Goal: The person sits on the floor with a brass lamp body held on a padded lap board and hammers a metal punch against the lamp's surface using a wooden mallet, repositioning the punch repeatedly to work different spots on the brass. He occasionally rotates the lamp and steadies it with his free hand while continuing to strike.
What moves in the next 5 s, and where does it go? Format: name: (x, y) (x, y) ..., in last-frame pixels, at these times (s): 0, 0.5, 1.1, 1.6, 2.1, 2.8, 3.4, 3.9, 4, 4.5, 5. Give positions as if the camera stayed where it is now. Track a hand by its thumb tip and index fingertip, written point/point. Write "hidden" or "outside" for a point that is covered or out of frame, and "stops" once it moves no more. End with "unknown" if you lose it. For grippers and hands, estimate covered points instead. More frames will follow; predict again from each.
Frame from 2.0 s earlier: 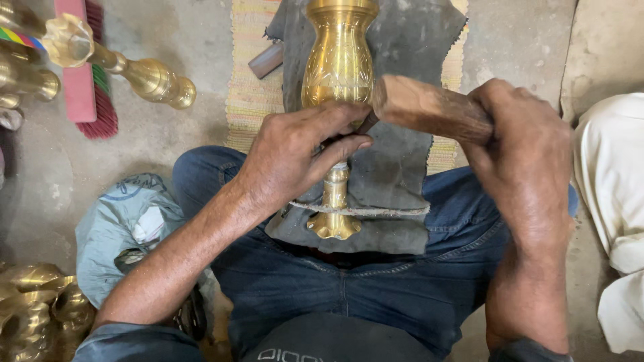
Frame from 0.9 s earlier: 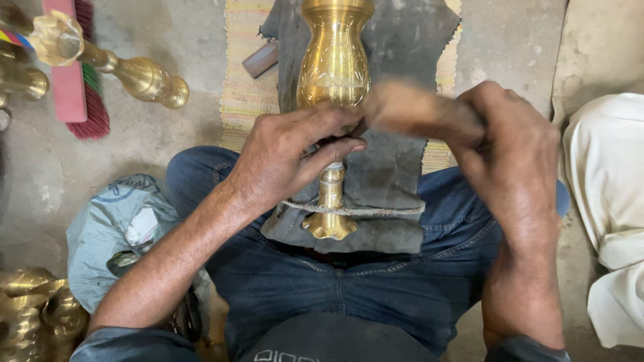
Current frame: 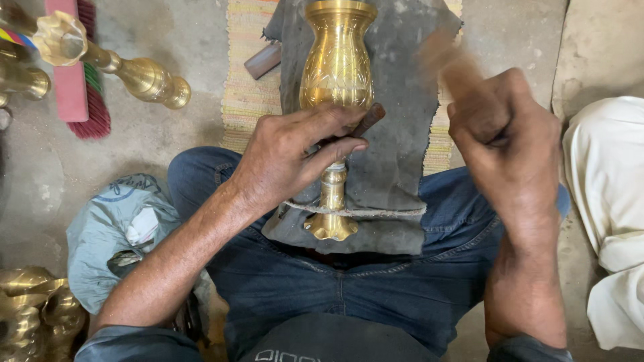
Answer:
wooden mallet stick: (475, 103) (482, 106) (459, 115) (482, 99) (474, 98) (467, 113) (457, 115) (476, 107) (456, 113) (462, 110) (482, 97)
right hand: (451, 119)/(479, 98) (456, 114)/(492, 99) (459, 122)/(478, 109) (456, 114)/(488, 90) (460, 113)/(481, 99) (452, 116)/(481, 104) (462, 126)/(478, 106) (455, 114)/(488, 96) (456, 116)/(483, 102) (461, 110)/(484, 102) (462, 96)/(491, 90)

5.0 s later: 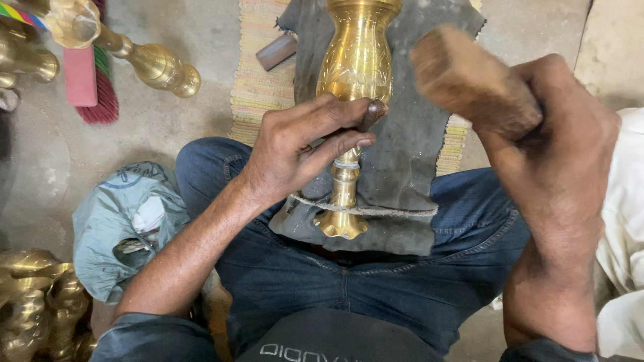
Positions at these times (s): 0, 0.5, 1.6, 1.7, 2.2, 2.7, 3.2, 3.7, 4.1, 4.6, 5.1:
wooden mallet stick: (501, 101) (479, 105) (483, 100) (483, 90) (470, 108) (397, 65) (411, 63) (501, 80) (473, 96) (491, 80) (479, 84)
metal punch: (367, 120) (361, 120) (362, 118) (363, 117) (355, 128) (300, 105) (361, 123) (359, 118) (356, 122) (360, 116) (360, 115)
left hand: (360, 143)/(366, 108) (360, 141)/(362, 104) (359, 142)/(361, 105) (359, 141)/(360, 107) (357, 143)/(357, 106) (316, 121)/(302, 99) (364, 143)/(357, 110) (361, 141)/(357, 103) (361, 138)/(356, 104) (363, 138)/(357, 107) (362, 137)/(353, 110)
right hand: (480, 98)/(510, 94) (480, 108)/(506, 95) (484, 110)/(509, 96) (480, 115)/(500, 100) (472, 115)/(495, 87) (370, 118)/outside (385, 103)/(418, 24) (461, 93)/(496, 53) (473, 103)/(489, 87) (465, 107)/(494, 81) (473, 104)/(493, 81)

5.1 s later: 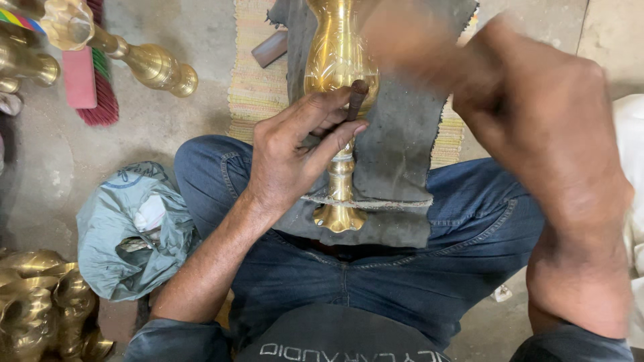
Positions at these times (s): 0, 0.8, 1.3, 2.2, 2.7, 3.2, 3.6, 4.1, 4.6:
wooden mallet stick: (473, 72) (481, 72) (456, 89) (473, 69) (453, 86) (459, 78) (451, 86) (449, 85) (453, 78)
metal punch: (354, 109) (351, 113) (349, 118) (348, 113) (345, 117) stops
right hand: (467, 93)/(486, 69) (460, 103)/(483, 76) (482, 98)/(493, 74) (474, 102)/(494, 79) (467, 93)/(479, 62) (472, 87)/(490, 65) (460, 91)/(476, 65) stops

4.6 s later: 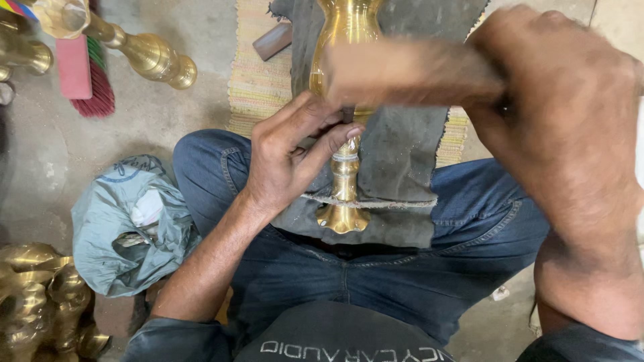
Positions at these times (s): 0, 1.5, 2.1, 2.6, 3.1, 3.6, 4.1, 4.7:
wooden mallet stick: (463, 74) (460, 78) (468, 63) (450, 82) (402, 41) (394, 34) (378, 30) (435, 39)
metal punch: (348, 115) (349, 117) (348, 112) (346, 124) (283, 83) (293, 94) (313, 94) (333, 98)
left hand: (355, 135)/(351, 106) (353, 132)/(349, 107) (352, 136)/(349, 109) (350, 141)/(346, 115) (291, 88)/(285, 63) (301, 96)/(300, 74) (326, 98)/(321, 77) (351, 107)/(336, 86)
right hand: (471, 92)/(490, 64) (477, 79)/(486, 49) (470, 92)/(487, 69) (452, 86)/(467, 57) (371, 97)/outside (345, 93)/outside (341, 76)/outside (396, 67)/(440, 14)

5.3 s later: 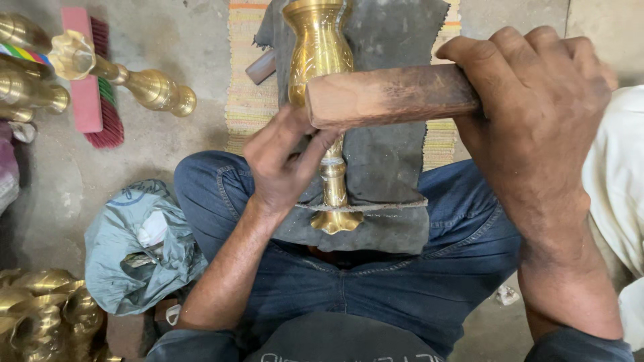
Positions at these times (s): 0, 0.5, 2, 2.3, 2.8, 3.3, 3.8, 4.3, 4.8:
wooden mallet stick: (443, 90) (461, 82) (461, 72) (447, 85) (460, 78) (446, 87) (450, 83) (455, 88) (456, 95)
metal punch: (310, 129) hidden (337, 111) (336, 112) (334, 112) hidden hidden hidden hidden
left hand: (339, 128)/(320, 110) (340, 127)/(323, 104) (344, 127)/(329, 111) (344, 125)/(331, 106) (346, 124)/(335, 98) (344, 124)/(332, 100) (348, 122)/(333, 100) (346, 119)/(332, 92) (344, 126)/(334, 106)
right hand: (474, 92)/(465, 63) (494, 78)/(491, 66) (486, 104)/(482, 81) (487, 95)/(483, 72) (451, 86)/(484, 62) (480, 98)/(488, 79) (472, 92)/(491, 72) (499, 103)/(497, 93) (496, 108)/(493, 82)

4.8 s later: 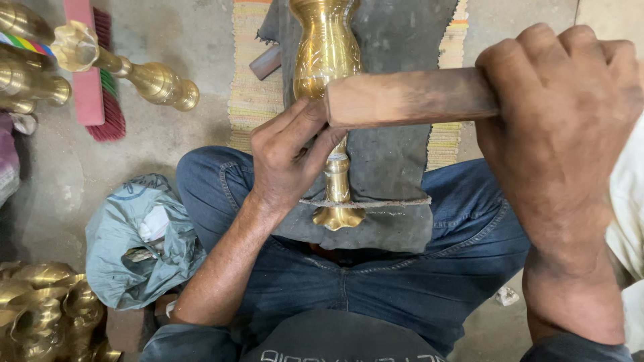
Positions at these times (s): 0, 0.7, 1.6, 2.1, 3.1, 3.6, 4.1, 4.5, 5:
wooden mallet stick: (463, 95) (515, 65) (453, 88) (458, 80) (460, 78) (456, 88) (457, 87) (479, 73) (455, 95)
left hand: (349, 123)/(340, 104) (350, 121)/(340, 88) (350, 121)/(343, 95) (351, 124)/(345, 95) (350, 124)/(346, 95) (348, 122)/(343, 91) (354, 121)/(346, 94) (345, 122)/(340, 88) (346, 131)/(342, 107)
right hand: (503, 109)/(501, 82) (478, 79)/(501, 59) (474, 95)/(491, 73) (455, 91)/(481, 69) (464, 94)/(485, 75) (480, 94)/(492, 80) (475, 96)/(495, 73) (510, 104)/(507, 86) (489, 93)/(505, 79)

